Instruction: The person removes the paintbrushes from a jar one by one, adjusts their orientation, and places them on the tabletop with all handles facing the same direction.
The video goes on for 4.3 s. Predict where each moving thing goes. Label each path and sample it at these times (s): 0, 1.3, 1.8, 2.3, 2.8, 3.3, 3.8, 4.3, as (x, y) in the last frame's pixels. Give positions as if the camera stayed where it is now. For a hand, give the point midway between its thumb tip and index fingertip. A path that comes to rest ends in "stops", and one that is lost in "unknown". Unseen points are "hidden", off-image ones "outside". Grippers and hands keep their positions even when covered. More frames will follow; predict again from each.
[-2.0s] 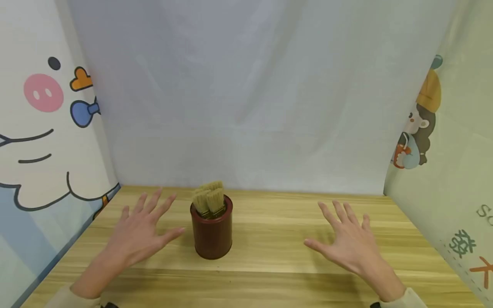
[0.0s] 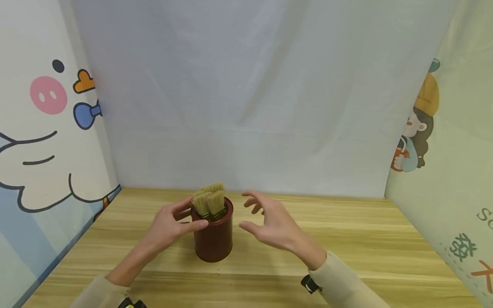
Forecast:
yellow-handled paintbrush: (219, 214) (217, 209) (217, 210) (217, 210) (218, 210) (218, 210) (220, 205) (223, 189)
right hand: (237, 206) (218, 198) (217, 202) (215, 199) (216, 198) (217, 193) (220, 180) (225, 164)

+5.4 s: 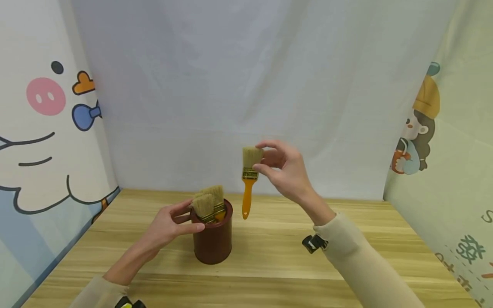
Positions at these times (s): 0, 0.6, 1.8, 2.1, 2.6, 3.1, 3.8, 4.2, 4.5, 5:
yellow-handled paintbrush: (250, 181) (258, 207) (252, 232) (248, 238) (250, 243) (253, 243) stops
right hand: (251, 159) (257, 182) (253, 203) (253, 208) (254, 213) (253, 215) (254, 215) (254, 216) (254, 216) (257, 210)

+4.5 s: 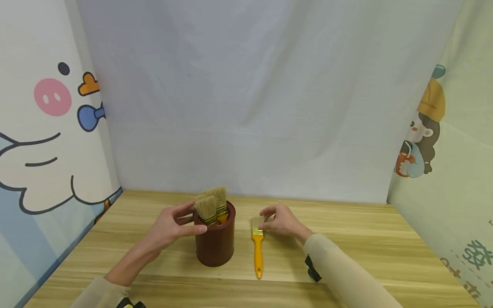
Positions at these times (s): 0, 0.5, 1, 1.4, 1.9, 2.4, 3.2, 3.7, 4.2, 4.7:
right hand: (256, 218) (260, 212) (258, 209) (255, 211) (243, 212) (224, 209) (212, 204) (210, 207) (208, 205) (213, 205)

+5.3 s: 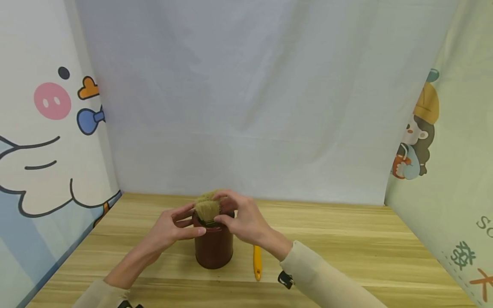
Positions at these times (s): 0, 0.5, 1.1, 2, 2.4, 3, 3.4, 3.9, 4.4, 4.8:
yellow-handled paintbrush: (211, 222) (216, 219) (220, 203) (245, 186) (259, 201) (273, 221) (276, 229) (277, 235) (277, 242) (276, 245)
right hand: (212, 206) (215, 195) (222, 178) (248, 163) (261, 178) (272, 196) (275, 202) (277, 208) (275, 215) (273, 219)

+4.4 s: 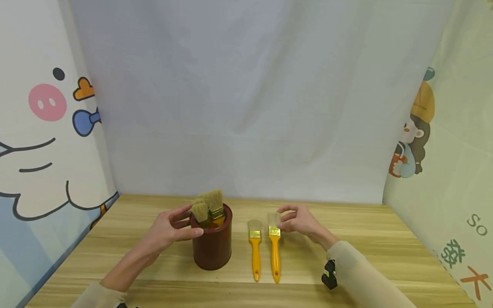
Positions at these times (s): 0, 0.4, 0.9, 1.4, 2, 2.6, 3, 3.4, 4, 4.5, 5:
right hand: (273, 215) (271, 219) (271, 221) (272, 222) (271, 222) (272, 222) (273, 219) (272, 213) (260, 212) (243, 212) (226, 203)

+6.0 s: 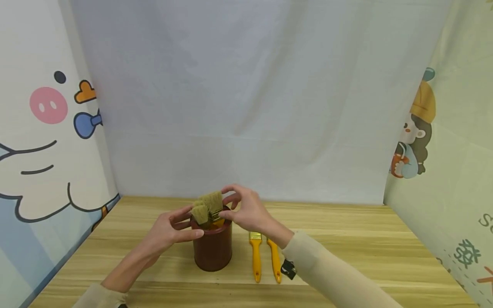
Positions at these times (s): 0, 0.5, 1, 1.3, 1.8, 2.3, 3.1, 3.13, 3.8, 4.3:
yellow-handled paintbrush: (218, 220) (217, 221) (217, 221) (219, 221) (219, 221) (220, 218) (220, 196) (220, 195) (246, 183) (265, 212)
right hand: (218, 201) (215, 201) (215, 202) (216, 199) (217, 197) (217, 194) (221, 171) (221, 170) (247, 158) (263, 185)

